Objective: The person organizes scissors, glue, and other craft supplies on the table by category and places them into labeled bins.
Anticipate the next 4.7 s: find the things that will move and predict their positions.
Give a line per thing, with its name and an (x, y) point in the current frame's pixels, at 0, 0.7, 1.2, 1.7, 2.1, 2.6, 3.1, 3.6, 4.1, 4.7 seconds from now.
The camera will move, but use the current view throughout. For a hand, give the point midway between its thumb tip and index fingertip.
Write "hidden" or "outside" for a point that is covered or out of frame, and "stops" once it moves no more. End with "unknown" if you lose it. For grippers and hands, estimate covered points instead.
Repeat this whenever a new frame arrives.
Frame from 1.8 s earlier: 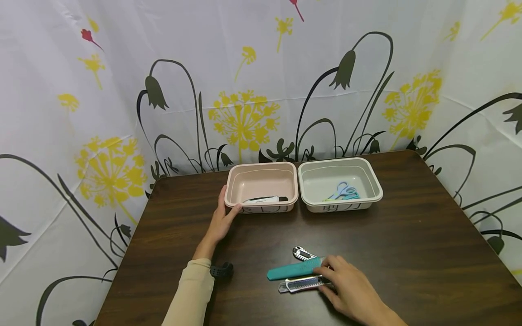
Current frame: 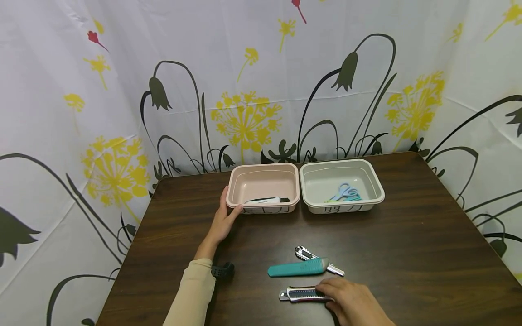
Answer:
silver and red utility knife: (312, 294) (307, 252) (303, 218) (294, 204) (287, 201) (280, 201) (272, 203) stops
right hand: (310, 293) (307, 255) (302, 224) (294, 209) (287, 202) (280, 200) (272, 202) (262, 207) (266, 205) (270, 207)

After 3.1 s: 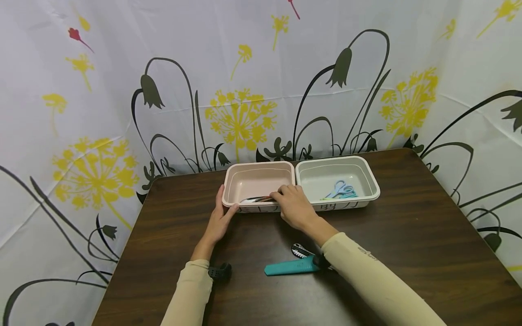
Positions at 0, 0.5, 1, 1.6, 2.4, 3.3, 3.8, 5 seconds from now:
teal utility knife: (294, 266) (294, 266) (294, 266) (294, 266) (294, 266) (293, 268) (293, 269) (290, 249)
right hand: (267, 198) (258, 204) (262, 202) (265, 204) (283, 215) (292, 269) (292, 269) (292, 249)

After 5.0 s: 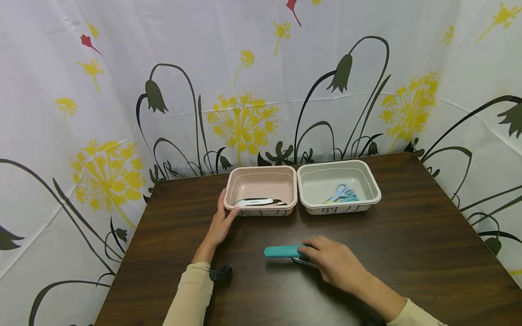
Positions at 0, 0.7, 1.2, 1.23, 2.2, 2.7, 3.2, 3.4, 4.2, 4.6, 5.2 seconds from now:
teal utility knife: (292, 252) (276, 206) (271, 203) (271, 204) hidden hidden hidden hidden hidden hidden hidden
right hand: (294, 251) (279, 206) (271, 202) (271, 202) (253, 205) (256, 208) (256, 211) (256, 216) (279, 254) (299, 263) (306, 269)

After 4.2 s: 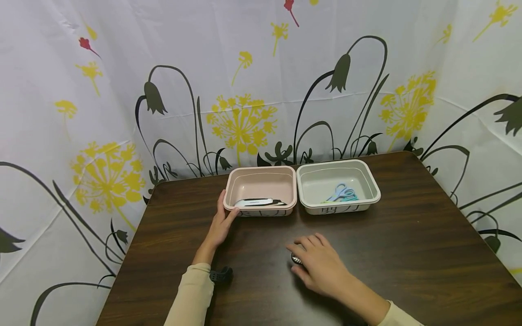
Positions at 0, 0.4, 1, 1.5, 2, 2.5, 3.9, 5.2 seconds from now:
black and silver utility knife: (298, 260) (298, 260) (310, 263) (312, 263) (313, 264) (311, 269) (272, 207) (263, 203)
right hand: (279, 254) (299, 263) (306, 270) (306, 266) (308, 267) (305, 268) (273, 208) (258, 205)

